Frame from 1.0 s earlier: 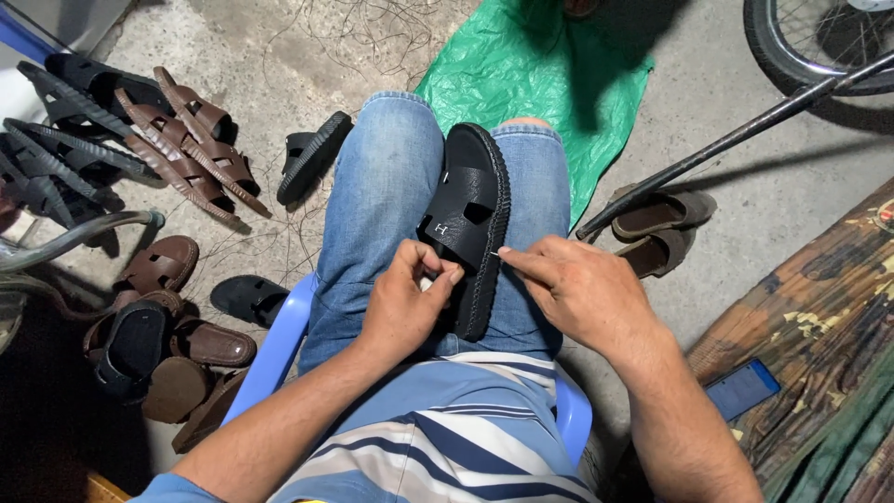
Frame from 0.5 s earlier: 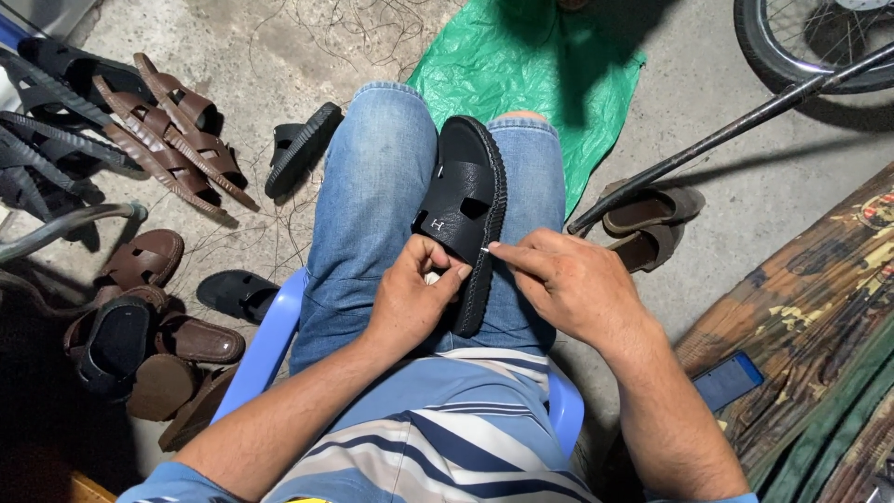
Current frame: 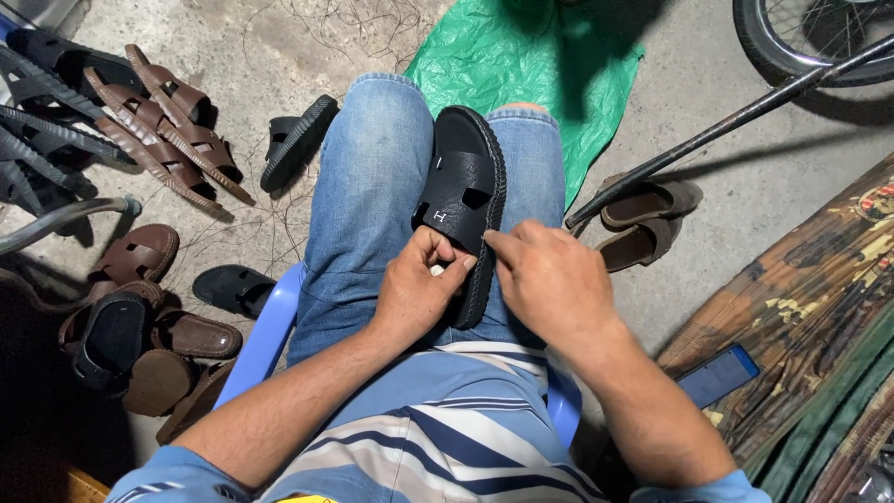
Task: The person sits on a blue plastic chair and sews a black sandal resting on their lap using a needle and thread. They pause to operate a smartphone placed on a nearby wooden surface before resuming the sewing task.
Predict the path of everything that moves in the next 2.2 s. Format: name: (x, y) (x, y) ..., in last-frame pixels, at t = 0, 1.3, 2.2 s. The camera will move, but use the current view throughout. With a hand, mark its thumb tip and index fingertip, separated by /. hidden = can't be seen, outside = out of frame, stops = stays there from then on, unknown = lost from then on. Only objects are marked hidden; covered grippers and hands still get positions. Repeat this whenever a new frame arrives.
sewing awl needle: (487, 243) (569, 266) (537, 249)
left hand: (465, 259)/(445, 259) (499, 262)/(509, 251) (484, 242)/(488, 231)
right hand: (500, 260)/(489, 245) (582, 270)/(544, 234) (510, 243)/(514, 213)

